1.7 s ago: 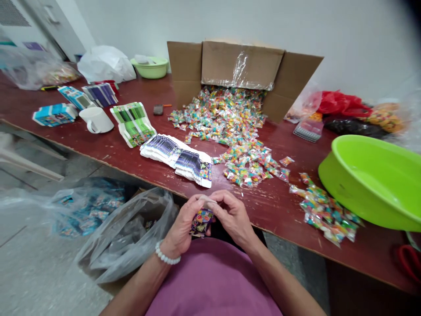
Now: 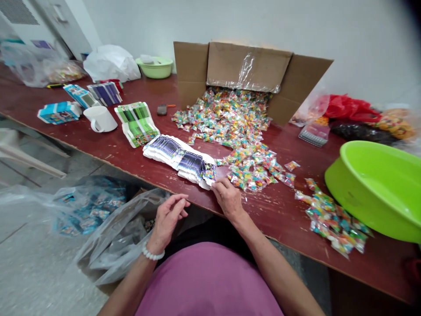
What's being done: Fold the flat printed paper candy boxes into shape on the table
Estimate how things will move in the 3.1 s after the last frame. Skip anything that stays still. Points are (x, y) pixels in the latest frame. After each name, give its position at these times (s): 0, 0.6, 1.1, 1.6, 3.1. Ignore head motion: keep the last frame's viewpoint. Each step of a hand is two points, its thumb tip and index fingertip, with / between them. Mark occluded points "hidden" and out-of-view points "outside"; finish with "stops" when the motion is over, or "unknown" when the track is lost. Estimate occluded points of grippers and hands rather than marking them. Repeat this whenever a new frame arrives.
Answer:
purple printed paper candy box: (209, 173) (196, 194) (206, 205) (207, 219) (211, 225)
left hand: (187, 199)/(189, 198) (202, 189)/(210, 191) (222, 229)/(219, 212) (221, 233)/(221, 225) (212, 213)/(202, 192)
right hand: (213, 187)/(211, 189) (202, 221)/(203, 215) (216, 204)/(214, 192) (216, 221)/(216, 221) (216, 204)/(215, 206)

